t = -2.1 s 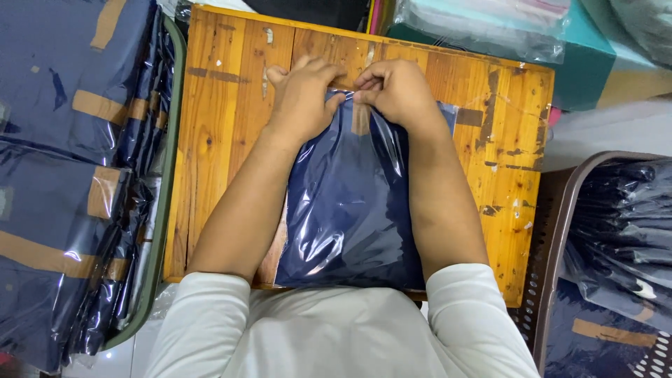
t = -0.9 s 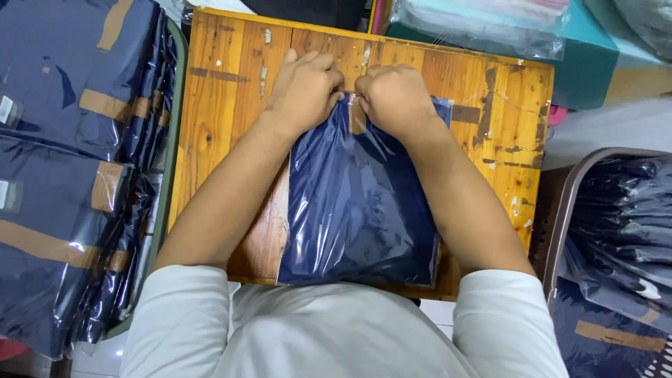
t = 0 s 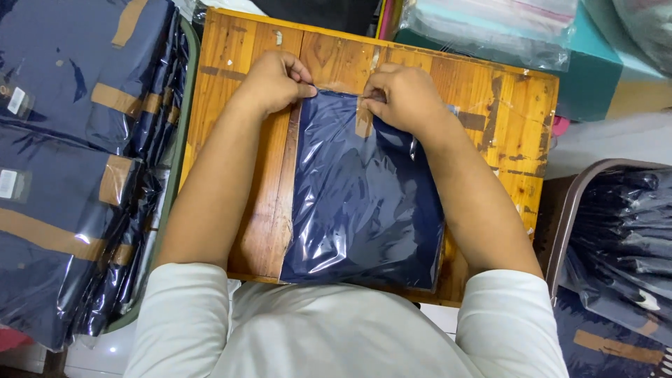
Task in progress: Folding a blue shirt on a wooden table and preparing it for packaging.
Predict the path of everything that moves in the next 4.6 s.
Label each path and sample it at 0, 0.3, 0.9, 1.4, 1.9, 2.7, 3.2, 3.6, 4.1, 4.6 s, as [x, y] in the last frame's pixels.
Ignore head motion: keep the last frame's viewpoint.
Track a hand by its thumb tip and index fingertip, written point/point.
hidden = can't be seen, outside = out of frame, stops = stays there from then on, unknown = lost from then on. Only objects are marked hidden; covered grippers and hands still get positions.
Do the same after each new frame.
navy shirt sealed in clear bag with BIG ORET tag: [365, 191] [366, 191] [366, 190] [366, 192] [367, 192] [366, 191] [357, 195] [351, 192] stops
left hand: [315, 94]/[310, 85] [314, 98]/[311, 69] [315, 93]/[312, 93] [271, 92]/[282, 90] [321, 109]/[325, 103] [301, 89]/[295, 67] [297, 102]/[290, 82] [316, 103]/[313, 91] [310, 93]/[305, 92] [306, 87]/[305, 91]
right hand: [366, 104]/[370, 98] [364, 104]/[372, 99] [366, 103]/[373, 101] [369, 97]/[365, 103] [365, 124]/[363, 110] [349, 108]/[348, 91] [312, 87]/[309, 85] [314, 74]/[315, 82] [311, 73]/[316, 76] [307, 97]/[307, 91]

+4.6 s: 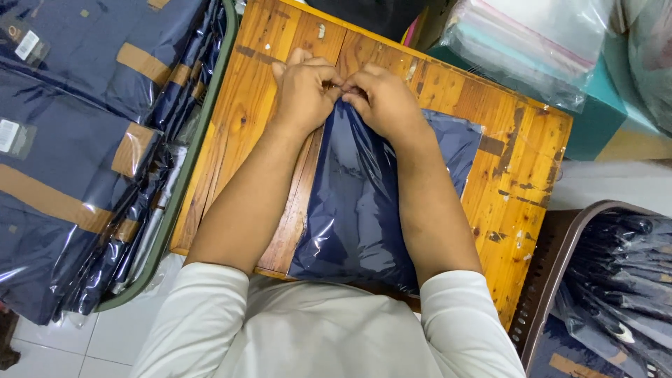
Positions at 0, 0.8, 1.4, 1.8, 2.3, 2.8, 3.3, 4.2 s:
navy shirt sealed in clear bag with BIG ORET tag: [373, 200] [376, 198] [377, 196] [375, 195] [386, 201] [388, 199] [388, 199] [391, 183]
left hand: [344, 86]/[344, 90] [343, 92]/[342, 91] [335, 99]/[333, 92] [345, 93]/[352, 76] [387, 150]/[392, 119] [387, 148]/[386, 107] [399, 112]/[400, 98] [426, 255]/[428, 250]
right hand: [345, 96]/[346, 90] [354, 102]/[353, 98] [347, 114]/[346, 101] [392, 91]/[381, 74] [402, 151]/[409, 112] [430, 153]/[449, 116] [354, 267]/[359, 240] [373, 204]/[384, 159]

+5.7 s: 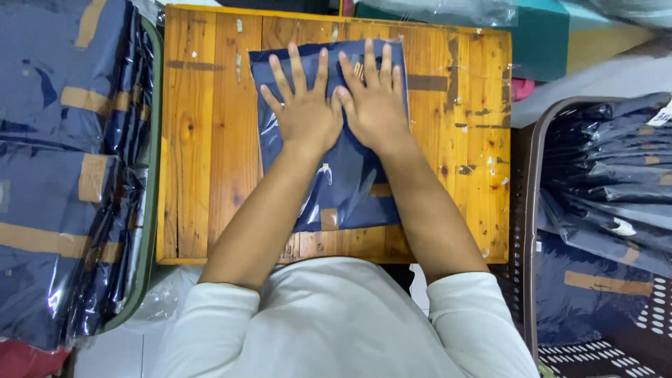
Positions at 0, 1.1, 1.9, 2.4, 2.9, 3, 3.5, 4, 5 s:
navy shirt sealed in clear bag with BIG ORET tag: [336, 139] [334, 136] [333, 134] [332, 135] [335, 137] [335, 136] [334, 136] [336, 139] [61, 144]
left hand: [339, 87]/[323, 49] [338, 91]/[324, 57] [336, 162]/[323, 120] [329, 89]/[313, 51] [336, 80]/[317, 48] [337, 80]/[317, 49] [335, 79]/[315, 47] [275, 133]/[255, 130] [41, 216]/outside
right hand: [339, 87]/[342, 52] [341, 92]/[341, 61] [331, 171]/[351, 124] [357, 120]/[370, 85] [339, 85]/[348, 53] [340, 84]/[348, 53] [341, 85]/[347, 53] [398, 134]/[417, 127] [122, 71]/[100, 44]

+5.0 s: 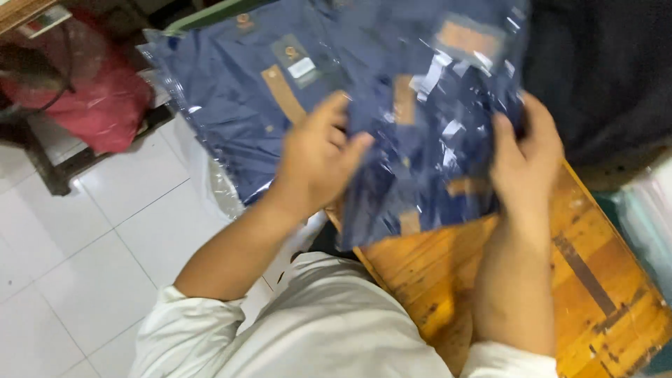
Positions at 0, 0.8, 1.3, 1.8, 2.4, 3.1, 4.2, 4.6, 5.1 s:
navy shirt sealed in clear bag with BIG ORET tag: [425, 116] [269, 84] [271, 88] [271, 94] hidden hidden hidden hidden hidden
left hand: [366, 140]/[346, 95] [250, 99]/[204, 46] [277, 106]/[264, 74] [282, 109]/[263, 72] [419, 303]/[432, 280] outside outside outside outside
right hand: [503, 118]/[513, 93] [288, 74]/[308, 26] [278, 110]/[292, 66] [325, 95]/[322, 74] [446, 301]/[448, 288] outside outside outside outside

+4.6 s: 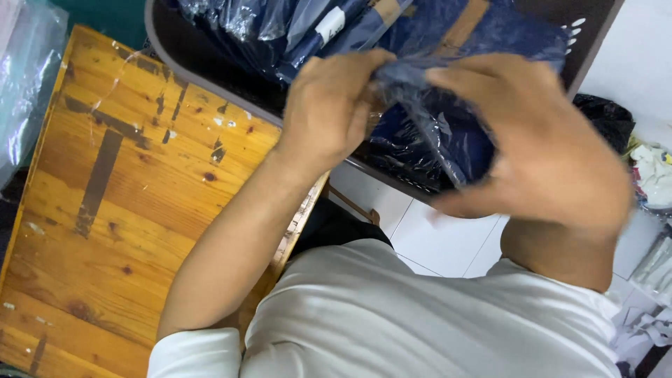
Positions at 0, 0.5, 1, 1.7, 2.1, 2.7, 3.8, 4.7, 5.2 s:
folded blue shirt with brown tape: [462, 89] [169, 211] [50, 265] [96, 244] [83, 240] [98, 232] [100, 225] [150, 204] [111, 239]
clear plastic bag: [452, 89] outside outside [11, 308] outside outside outside [103, 236] [96, 159]
left hand: [369, 78]/[389, 62] [103, 183]/[108, 142] [20, 293]/[33, 269] [89, 289]/[102, 289] [83, 290]/[70, 295] [65, 317]/[57, 323] [121, 298]/[97, 300] [112, 295]/[86, 284] [88, 318]/[73, 306]
right hand: [433, 224]/[438, 75] [352, 130]/[420, 38] [148, 183]/[100, 166] [152, 230]/[129, 187] [128, 203]/[80, 171] [134, 279]/[108, 261] [110, 238]/[82, 223] [151, 109]/[158, 107] [116, 7]/[128, 6]

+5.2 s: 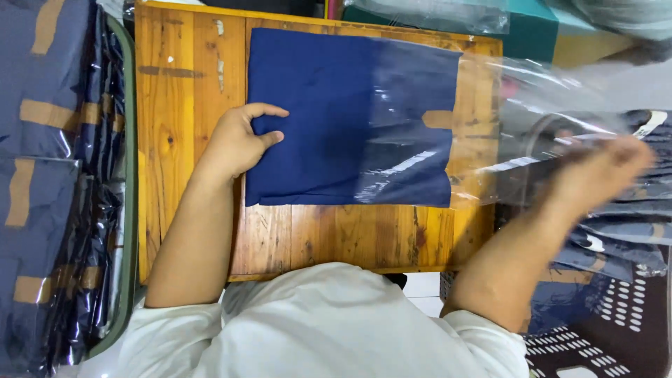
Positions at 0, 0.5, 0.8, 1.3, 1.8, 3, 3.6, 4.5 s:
folded blue shirt with brown tape: [352, 121] [354, 130] [354, 130] [354, 130] [354, 130] [354, 130] [354, 130] [394, 87]
clear plastic bag: [488, 131] [365, 160] [265, 183] [139, 373] [125, 365] [161, 279] hidden hidden
left hand: [284, 135]/[290, 116] [342, 208]/[325, 119] [255, 227]/[246, 177] outside/[151, 366] [125, 366]/[100, 362] [172, 267]/[170, 264] [172, 283]/[163, 277] [224, 243]/[206, 230]

